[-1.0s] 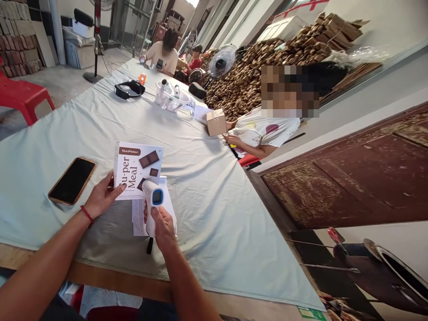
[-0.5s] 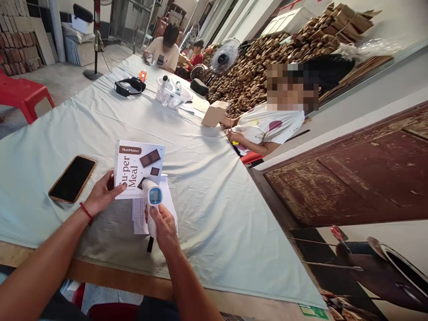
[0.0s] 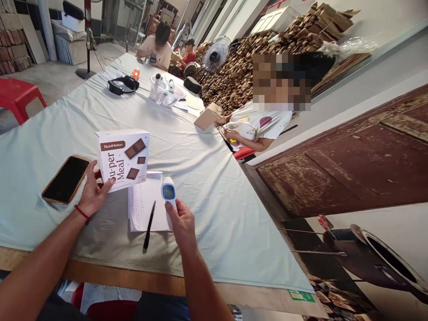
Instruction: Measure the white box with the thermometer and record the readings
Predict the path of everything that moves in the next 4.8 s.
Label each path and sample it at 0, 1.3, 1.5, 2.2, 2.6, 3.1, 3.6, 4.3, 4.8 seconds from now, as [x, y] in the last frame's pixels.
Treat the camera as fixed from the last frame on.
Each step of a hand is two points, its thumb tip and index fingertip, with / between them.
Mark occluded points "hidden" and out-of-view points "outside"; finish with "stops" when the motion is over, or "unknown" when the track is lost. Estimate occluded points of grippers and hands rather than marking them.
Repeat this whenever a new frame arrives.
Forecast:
white Su-per Meal box: [124, 160] [133, 162] stops
white and blue infrared thermometer: [169, 194] [178, 203] stops
black pen: [149, 226] [183, 221] [172, 220] [168, 218] stops
left hand: [115, 180]/[99, 161] [133, 223]/[134, 218] [133, 223]/[136, 217] stops
right hand: [166, 202]/[164, 197] [162, 213]/[164, 213] [153, 214]/[151, 211] [149, 216]/[148, 218] stops

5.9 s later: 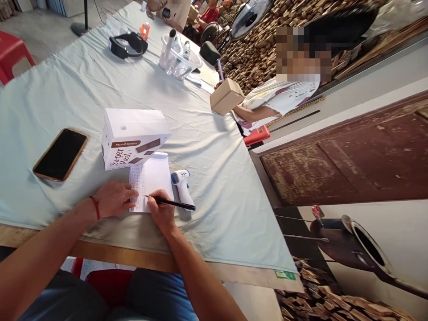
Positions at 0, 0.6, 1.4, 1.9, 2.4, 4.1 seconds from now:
white and blue infrared thermometer: [183, 186] [183, 186] [183, 186] [183, 186] [179, 182] [169, 186]
black pen: [171, 202] [170, 202] [172, 202] [154, 207] [147, 206] [147, 206]
left hand: [133, 204]/[135, 198] [133, 204]/[134, 198] [133, 204]/[135, 198] [128, 176]/[128, 170] [119, 167]/[106, 144] [114, 165]/[99, 141]
right hand: [151, 197]/[150, 200] [150, 198]/[149, 201] [151, 197]/[151, 200] [160, 194]/[152, 186] [175, 189]/[181, 184] [167, 191]/[163, 190]

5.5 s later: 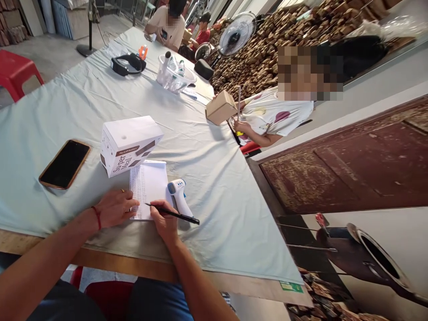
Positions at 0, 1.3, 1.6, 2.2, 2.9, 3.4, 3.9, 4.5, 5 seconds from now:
white Su-per Meal box: [130, 145] [130, 145] [130, 145] [130, 145] [130, 145] [130, 145] [129, 145] [144, 161] [144, 161]
white and blue infrared thermometer: [179, 193] [179, 193] [179, 193] [179, 193] [179, 193] [179, 193] [178, 193] [162, 179] [161, 177]
black pen: [173, 212] [169, 213] [169, 213] [170, 213] [171, 213] [154, 213] [149, 218] stops
left hand: [134, 212]/[135, 208] [134, 211]/[136, 209] [134, 211]/[136, 209] [133, 212]/[136, 209] [134, 212]/[137, 209] [122, 176]/[114, 163] [118, 174]/[107, 154] [127, 182]/[127, 168] [127, 183]/[127, 170]
right hand: [152, 207]/[150, 206] [150, 206]/[149, 208] [150, 207]/[149, 209] [151, 206]/[150, 209] [152, 206]/[151, 208] [161, 204]/[152, 194] [175, 198]/[182, 192] [161, 184]/[152, 183] [159, 184]/[151, 188]

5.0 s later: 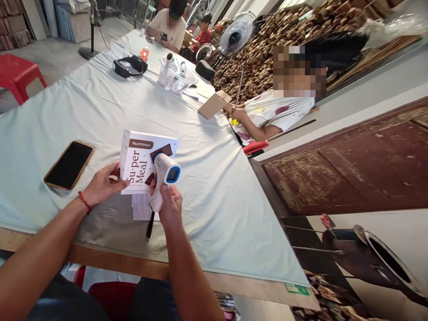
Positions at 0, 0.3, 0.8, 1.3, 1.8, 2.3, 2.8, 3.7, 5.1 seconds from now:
white Su-per Meal box: [147, 161] [148, 161] [149, 161] [131, 144] stops
white and blue infrared thermometer: [165, 177] [165, 180] [166, 185] [178, 193] [178, 192] [179, 196] stops
black pen: [151, 221] [151, 221] [151, 221] [151, 221] [151, 221] [149, 215] [177, 215] stops
left hand: [131, 183]/[130, 171] [130, 184]/[130, 167] [132, 186]/[127, 167] [120, 172]/[107, 151] [136, 200]/[141, 201] [130, 207]/[142, 209] stops
right hand: [162, 184]/[154, 188] [163, 186]/[154, 185] [163, 192]/[157, 193] [170, 203]/[176, 195] [174, 199]/[181, 191] [156, 208]/[150, 207] [156, 209]/[154, 207] [154, 209]/[153, 211] [156, 208]/[154, 211]

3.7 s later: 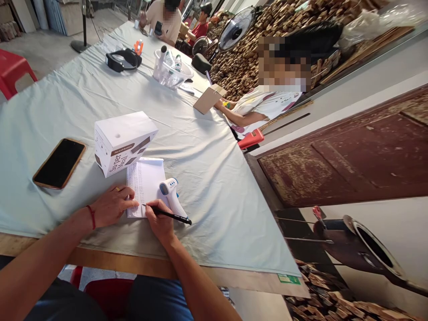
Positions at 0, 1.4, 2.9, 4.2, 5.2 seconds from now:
white Su-per Meal box: [124, 143] [124, 143] hidden [142, 163] [116, 142]
white and blue infrared thermometer: [172, 194] [172, 194] [169, 191] [164, 177] [178, 192]
black pen: [168, 214] [169, 213] [138, 224] stops
right hand: [148, 207]/[147, 209] [150, 206]/[149, 209] [164, 199]/[166, 188] [161, 183]/[155, 176] [169, 197]/[170, 193]

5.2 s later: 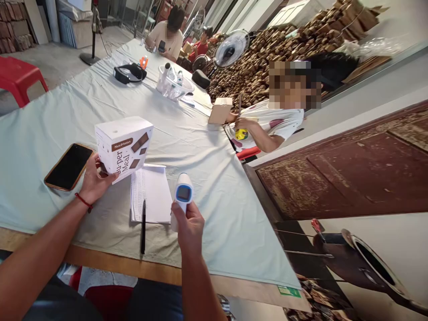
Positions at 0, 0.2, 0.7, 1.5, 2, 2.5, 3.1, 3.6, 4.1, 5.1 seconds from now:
black pen: [143, 226] [143, 226] [143, 226] [173, 219] [170, 218] [171, 219] [172, 220] [172, 219] [174, 220] [153, 224]
left hand: [121, 174]/[106, 156] [121, 175]/[106, 153] [131, 193]/[135, 193] [133, 215]/[142, 213] [134, 219]/[142, 213] [134, 219]/[141, 213] [134, 220]/[141, 213] [134, 219]/[141, 212] [134, 219]/[141, 212] [128, 185]/[124, 175]
right hand: [173, 201]/[174, 198] [170, 201]/[176, 197] [155, 211]/[146, 206] [153, 211]/[153, 210] [152, 212]/[151, 214] [152, 212]/[152, 216] [153, 213]/[152, 216] [154, 212]/[154, 215] [155, 212]/[155, 216] [157, 213]/[150, 202]

